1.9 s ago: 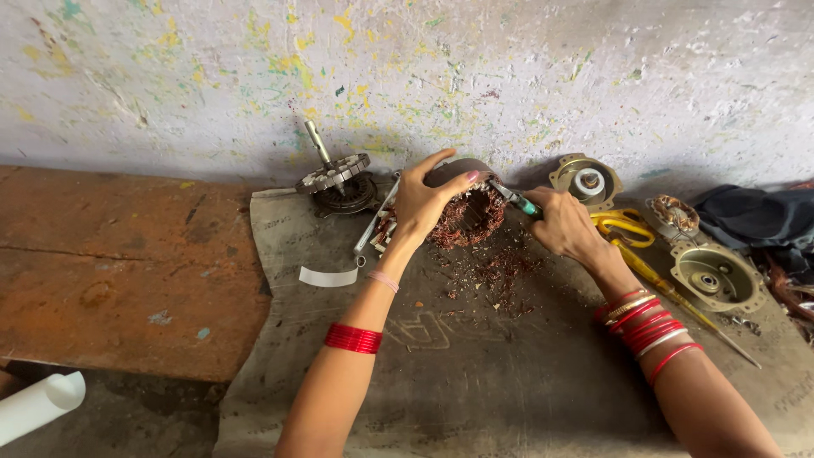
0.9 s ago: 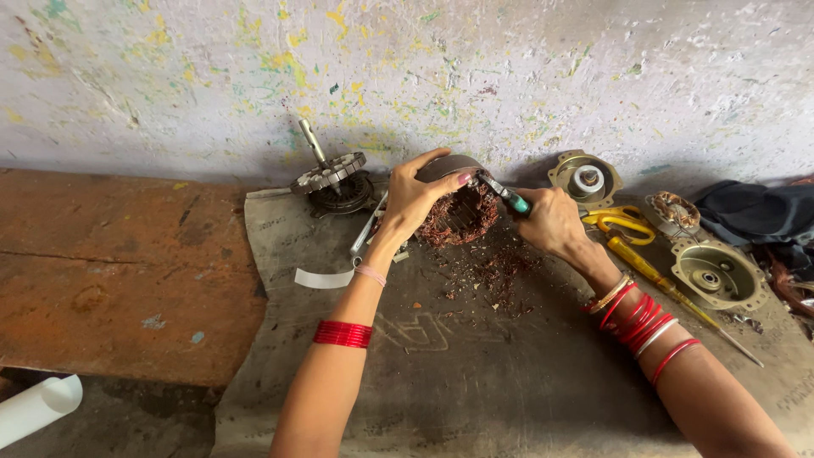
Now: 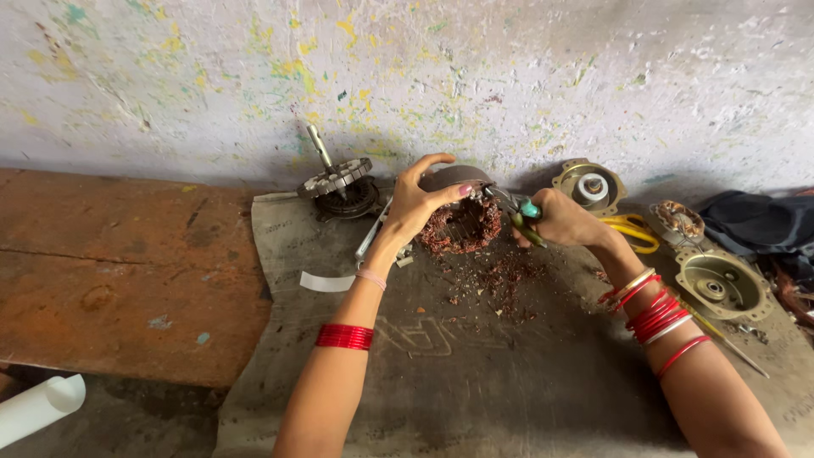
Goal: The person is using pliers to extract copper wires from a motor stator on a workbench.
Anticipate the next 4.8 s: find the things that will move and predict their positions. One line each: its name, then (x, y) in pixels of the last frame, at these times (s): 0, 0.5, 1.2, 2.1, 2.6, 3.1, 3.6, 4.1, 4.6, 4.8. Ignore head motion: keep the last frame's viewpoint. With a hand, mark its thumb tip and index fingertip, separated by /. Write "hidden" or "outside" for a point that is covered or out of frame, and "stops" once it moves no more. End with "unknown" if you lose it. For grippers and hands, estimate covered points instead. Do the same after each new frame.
green-handled pliers: (528, 214) (527, 217) (534, 201) (531, 201) (525, 205) (527, 211) (545, 212) (542, 203) (557, 202) (558, 213)
right hand: (514, 226)/(516, 233) (531, 230)/(523, 237) (556, 216)/(527, 163) (552, 209)/(536, 162) (505, 210)/(533, 203) (534, 223)/(520, 215) (552, 244)/(529, 239) (559, 203)/(527, 179) (575, 178)/(555, 150) (564, 179)/(564, 159)

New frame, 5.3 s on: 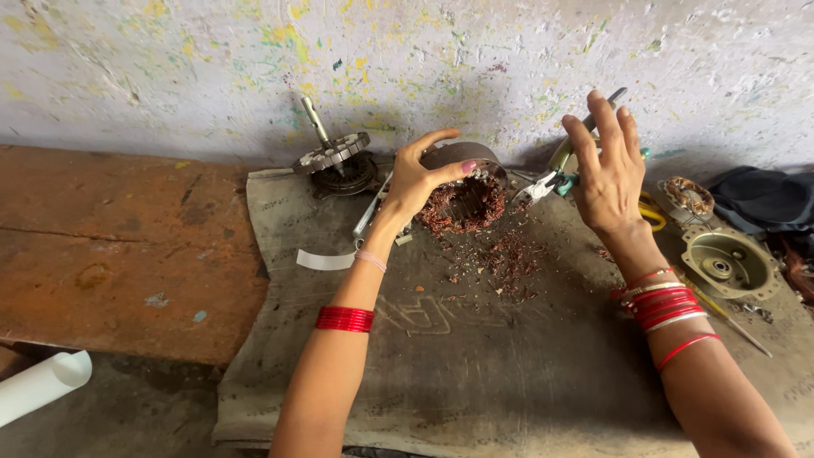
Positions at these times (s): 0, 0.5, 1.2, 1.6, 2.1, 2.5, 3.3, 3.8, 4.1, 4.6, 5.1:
green-handled pliers: (563, 173) (565, 173) (556, 171) (551, 171) (530, 195) (503, 207) (507, 207) (515, 201) (519, 201) (533, 190) (546, 164)
left hand: (469, 171)/(458, 137) (469, 171)/(459, 136) (474, 161)/(453, 138) (480, 163)/(422, 131) (452, 149)/(412, 134) (473, 162)/(426, 137) (483, 172)/(437, 133) (482, 170)/(438, 130) (485, 176)/(442, 132) (480, 172)/(441, 128) (452, 165)/(425, 133)
right hand: (590, 150)/(571, 118) (590, 158)/(577, 118) (582, 165)/(562, 118) (571, 164)/(556, 118) (531, 168)/(531, 156) (511, 211)/(502, 174) (488, 208)/(507, 175) (487, 207)/(506, 179) (489, 211)/(506, 181) (498, 200)/(512, 176) (576, 165)/(556, 121)

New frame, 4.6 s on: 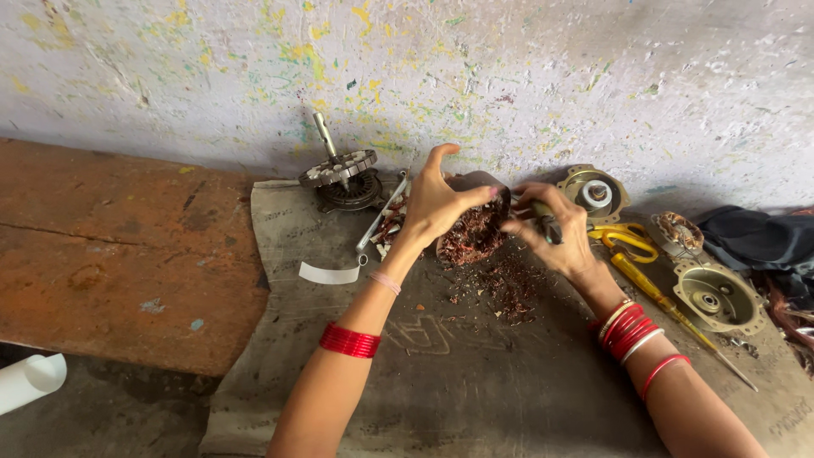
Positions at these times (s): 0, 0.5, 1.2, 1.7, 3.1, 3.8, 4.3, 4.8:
green-handled pliers: (543, 215) (557, 191) (547, 194) (542, 199) (540, 231) (536, 218) (543, 205) (557, 198)
left hand: (495, 195)/(456, 150) (466, 186)/(439, 154) (474, 180)/(442, 154) (479, 183)/(445, 154) (466, 188)/(467, 169) (464, 175)/(453, 159) (466, 180)/(458, 157) (465, 182)/(452, 151)
right hand: (508, 223)/(523, 200) (585, 194)/(569, 151) (572, 191)/(554, 152) (570, 208)/(555, 165) (546, 263)/(529, 250) (535, 236)/(537, 239) (533, 215)/(535, 178) (580, 216)/(566, 157)

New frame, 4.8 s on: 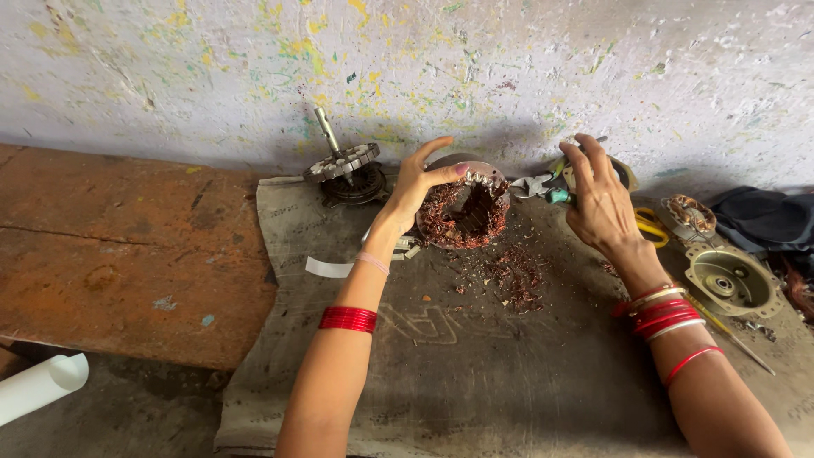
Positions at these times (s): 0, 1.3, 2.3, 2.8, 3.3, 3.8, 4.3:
green-handled pliers: (558, 186) (548, 191) (546, 214) (546, 231) (542, 222) (543, 211) (544, 202)
left hand: (464, 172)/(452, 142) (464, 189)/(466, 148) (468, 174)/(466, 167) (470, 182)/(471, 153) (464, 173)/(462, 153) (464, 167)/(455, 148) (468, 161)/(438, 145)
right hand: (583, 204)/(567, 144) (557, 206)/(546, 155) (548, 225)/(549, 236) (567, 264)/(543, 259) (537, 244)/(525, 242) (534, 234)/(551, 206) (527, 214)/(551, 185)

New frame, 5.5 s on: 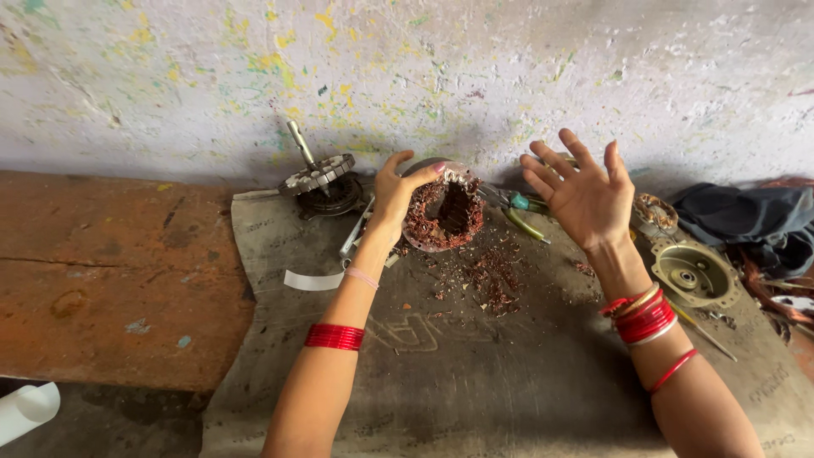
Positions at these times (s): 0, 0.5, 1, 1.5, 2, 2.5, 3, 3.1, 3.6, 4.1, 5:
left hand: (441, 169)/(413, 156) (441, 170)/(411, 154) (440, 171)/(412, 152) (440, 172)/(422, 153) (439, 173)/(423, 159) (437, 175)/(436, 166) stops
right hand: (617, 141)/(560, 131) (507, 204)/(529, 165) (514, 224)/(528, 169) (519, 224)/(531, 182) (504, 218)/(525, 192) (512, 221)/(525, 198) (518, 220)/(528, 214) (518, 222)/(520, 217) (521, 245)/(519, 232) (506, 248)/(518, 207) (524, 213)/(520, 200)

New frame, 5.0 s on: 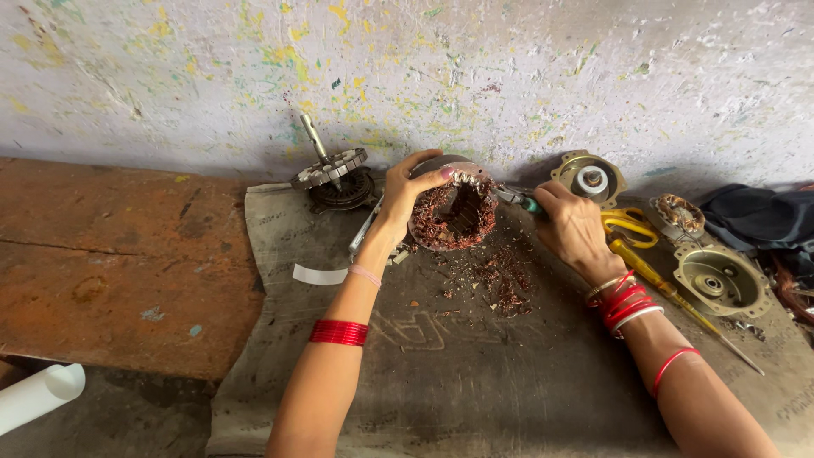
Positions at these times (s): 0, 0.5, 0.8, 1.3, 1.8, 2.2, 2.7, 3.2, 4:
green-handled pliers: (532, 205) (533, 208) (531, 204) (525, 201) (523, 203) (522, 209) (523, 215) (524, 219) (537, 195)
right hand: (539, 212)/(535, 198) (532, 218)/(536, 204) (530, 221)/(528, 183) (523, 221)/(527, 172) (541, 226)/(529, 173) (539, 229)/(529, 198) (539, 241)/(521, 204) (530, 241)/(510, 204) (570, 207)/(542, 162)

